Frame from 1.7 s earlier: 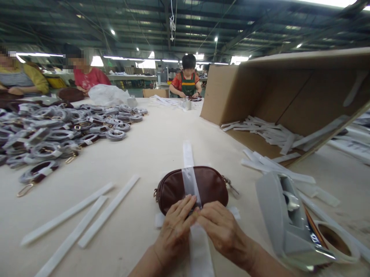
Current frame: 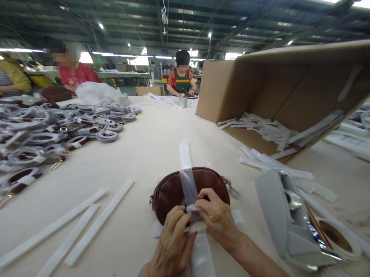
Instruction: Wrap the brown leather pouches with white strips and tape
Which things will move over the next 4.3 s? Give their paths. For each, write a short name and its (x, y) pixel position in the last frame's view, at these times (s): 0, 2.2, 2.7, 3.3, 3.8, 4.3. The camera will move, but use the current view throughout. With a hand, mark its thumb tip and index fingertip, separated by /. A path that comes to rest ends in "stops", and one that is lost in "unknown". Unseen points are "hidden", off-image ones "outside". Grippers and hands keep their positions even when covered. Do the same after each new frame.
piece of clear tape: hidden hidden (330, 272) (241, 226) (188, 198) (191, 194)
right hand: (196, 203)/(196, 210) outside/(354, 273) outside (240, 252)/(240, 263) (194, 197)/(192, 198) (193, 181)/(189, 184)

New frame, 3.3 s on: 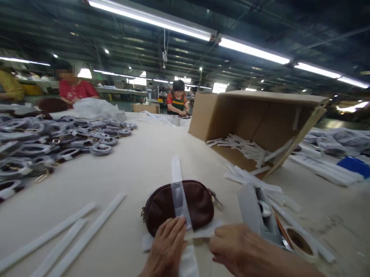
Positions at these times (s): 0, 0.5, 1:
piece of clear tape: (225, 234) (179, 210) (182, 204)
right hand: (221, 252)/(221, 261) (184, 208)/(182, 210) (184, 192)/(181, 195)

